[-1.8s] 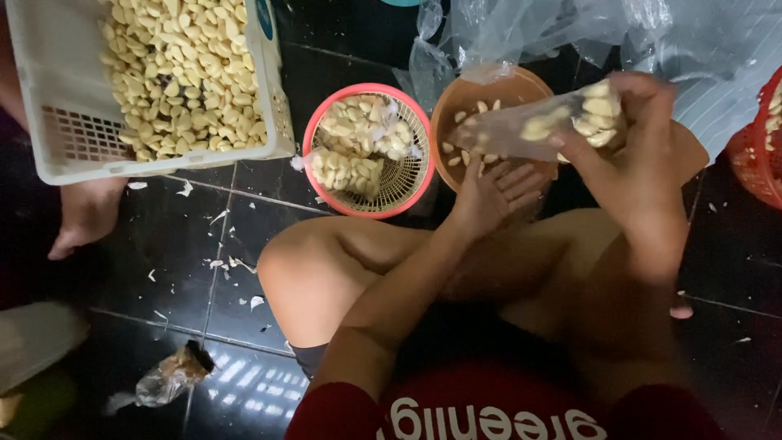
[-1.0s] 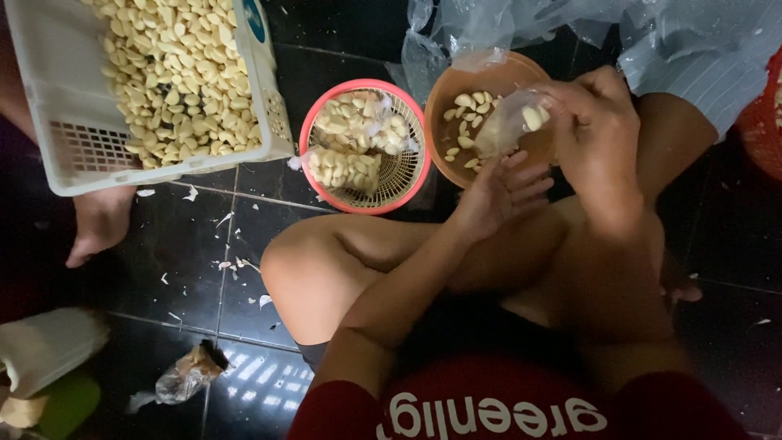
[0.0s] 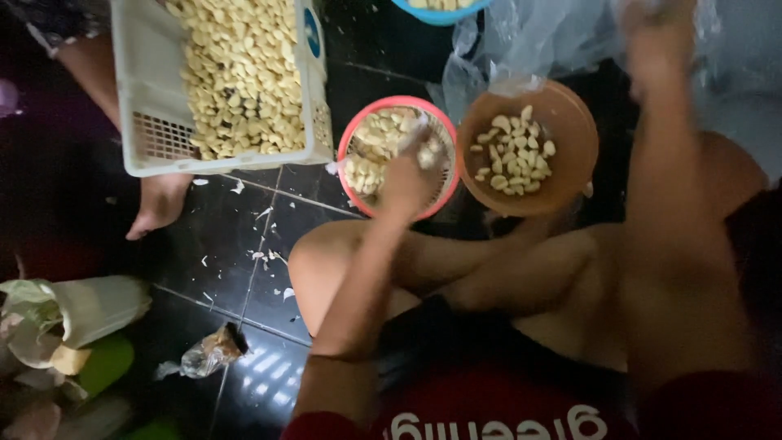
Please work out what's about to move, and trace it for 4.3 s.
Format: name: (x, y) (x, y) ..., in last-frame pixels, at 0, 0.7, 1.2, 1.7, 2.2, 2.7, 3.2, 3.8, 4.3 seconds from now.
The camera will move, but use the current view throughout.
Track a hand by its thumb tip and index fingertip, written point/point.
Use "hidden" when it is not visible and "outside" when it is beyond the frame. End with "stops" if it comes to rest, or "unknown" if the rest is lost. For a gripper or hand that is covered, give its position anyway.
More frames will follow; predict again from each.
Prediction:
clear plastic bag of garlic: (385, 128) (394, 129) (423, 143) (507, 187) (503, 180) (488, 171) (504, 181) stops
left hand: (442, 152)/(427, 135) (392, 144)/(378, 117) (425, 155)/(402, 130) (493, 204)/(483, 181) (482, 205)/(484, 177) (475, 194)/(468, 163) (487, 202)/(483, 171) (500, 202)/(489, 177) (500, 195)/(494, 180)
right hand: (619, 26)/(653, 16) (482, 192)/(482, 155) (452, 175)/(465, 116) (560, 122)/(538, 134) unknown

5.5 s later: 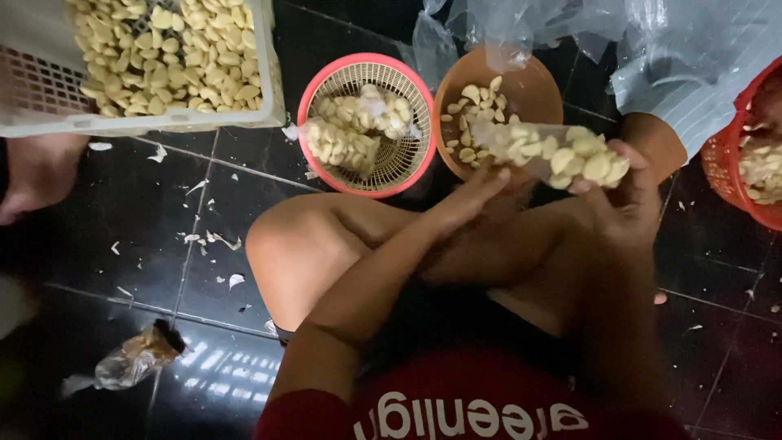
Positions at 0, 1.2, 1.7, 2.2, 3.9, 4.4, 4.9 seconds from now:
clear plastic bag of garlic: (562, 154) (566, 107) (552, 110) (467, 133) hidden hidden hidden
clear plastic bag of garlic: (343, 112) (343, 112) (343, 112) (343, 112) (343, 112) (361, 111) (451, 140)
left hand: (506, 170)/(508, 153) (504, 199)/(506, 179) (505, 199)/(505, 174) (505, 199)/(504, 186) (498, 197)/(491, 162) (493, 170)/(474, 152) (464, 152)/(455, 119)
right hand: (577, 181)/(609, 147) (591, 123)/(621, 83) (606, 102)/(614, 99) (471, 128)/(475, 113) (431, 44)/(426, 37) (378, 114)/(381, 110) (485, 115)/(487, 115)

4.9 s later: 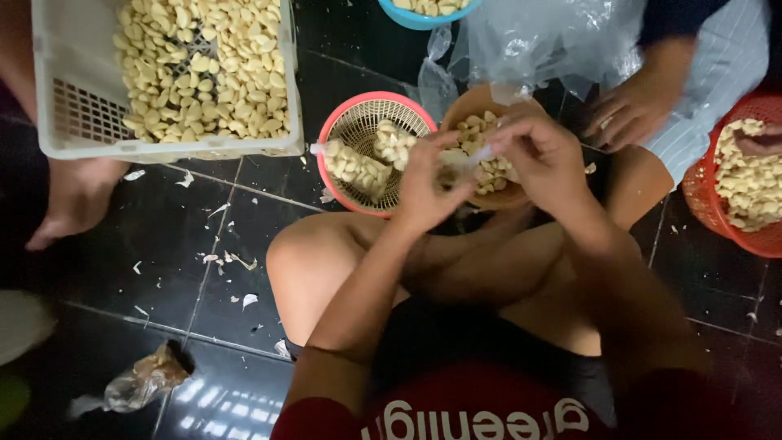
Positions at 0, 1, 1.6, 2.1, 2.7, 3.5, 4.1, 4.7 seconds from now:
clear plastic bag of garlic: (457, 165) (512, 208) (515, 197) (533, 167) (537, 165) (540, 151) (536, 144) (544, 139)
left hand: (469, 176)/(460, 146) (485, 174)/(509, 178) (493, 179)/(504, 175) (475, 176)/(459, 193) (493, 187)/(493, 215) (499, 212)/(495, 219) (497, 215)/(491, 214) (497, 217)/(499, 213)
right hand: (487, 141)/(489, 141) (531, 221)/(539, 206) (553, 198)/(560, 207) (582, 158)/(577, 159) (597, 155)/(595, 151) (603, 126)/(605, 129) (606, 115)/(609, 117) (613, 98)/(614, 99)

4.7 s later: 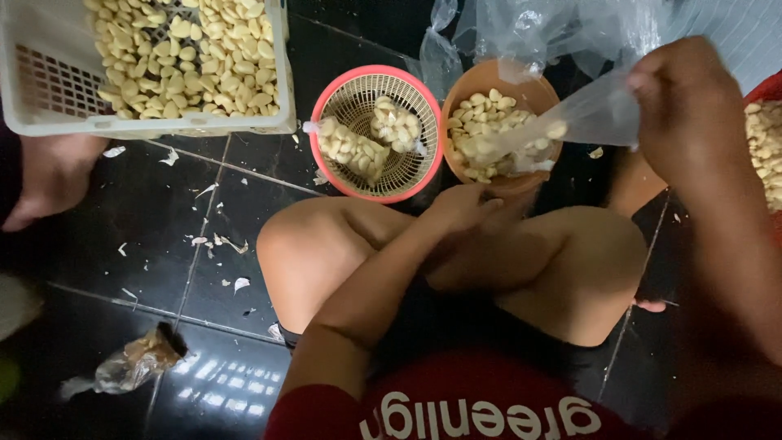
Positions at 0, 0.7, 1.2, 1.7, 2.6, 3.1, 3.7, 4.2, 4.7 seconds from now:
clear plastic bag of garlic: (533, 149) (533, 149) (533, 149) (536, 138) (561, 185) (577, 201) (488, 158) (535, 173) (606, 169)
left hand: (502, 203)/(503, 197) (504, 198)/(497, 190) (486, 206)/(478, 195) (500, 211)/(497, 195) (513, 183)/(486, 121) (490, 166)/(494, 173) (423, 128)/(423, 122) (421, 120)/(425, 124) (442, 135)/(453, 130)

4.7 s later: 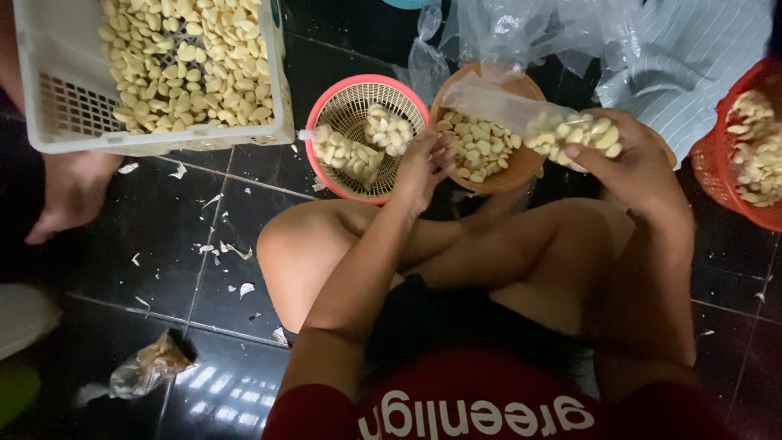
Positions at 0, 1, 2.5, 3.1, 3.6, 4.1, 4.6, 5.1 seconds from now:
clear plastic bag of garlic: (550, 130) (537, 115) hidden hidden hidden hidden hidden hidden
long clear plastic bag of garlic: (346, 154) (346, 154) (346, 154) (346, 154) (343, 147) (416, 147) (447, 189) (456, 204)
left hand: (433, 135)/(444, 130) (435, 130)/(436, 122) (433, 135)/(430, 120) (497, 175)/(495, 172) (460, 264)/(483, 264) (412, 128)/(393, 100) (468, 167)/(453, 135) (474, 182)/(460, 161)
right hand: (571, 150)/(584, 119) (573, 94)/(585, 78) unknown

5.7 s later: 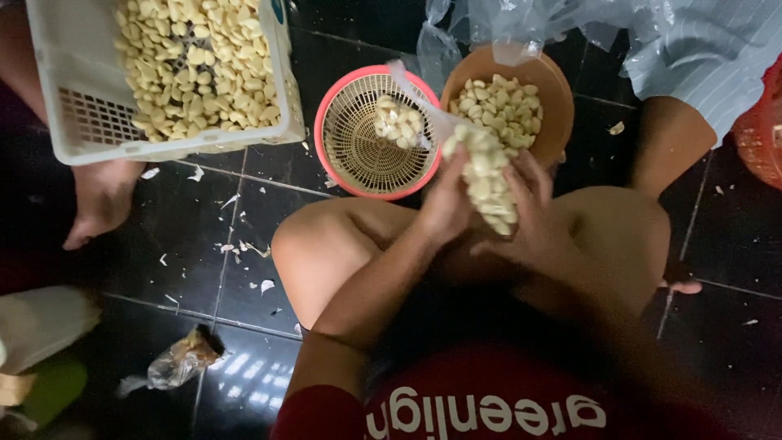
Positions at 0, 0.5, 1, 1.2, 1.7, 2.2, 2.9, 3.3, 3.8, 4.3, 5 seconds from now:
long clear plastic bag of garlic: (484, 174) (568, 159) (579, 121) (576, 122) (562, 105) (548, 88) (550, 93) (549, 99) (544, 103) (548, 117) (551, 114)
left hand: (465, 147)/(493, 136) (515, 167)/(514, 148) (521, 213)/(514, 194) (519, 214)/(512, 191) (520, 213)/(512, 193) (515, 212)/(508, 200) (512, 211)/(503, 198) (508, 212)/(501, 194) (504, 214)/(497, 194) (500, 219)/(495, 190) (493, 205)/(462, 209)
right hand: (479, 251)/(510, 164) (581, 174)/(595, 148) (600, 110)/(616, 94) (599, 110)/(617, 93) (598, 91)/(611, 66) (595, 69)/(615, 46) (590, 82)/(603, 71) (592, 75)/(585, 73) (595, 73)/(588, 58) (583, 74)/(611, 102) (614, 74)/(600, 78)

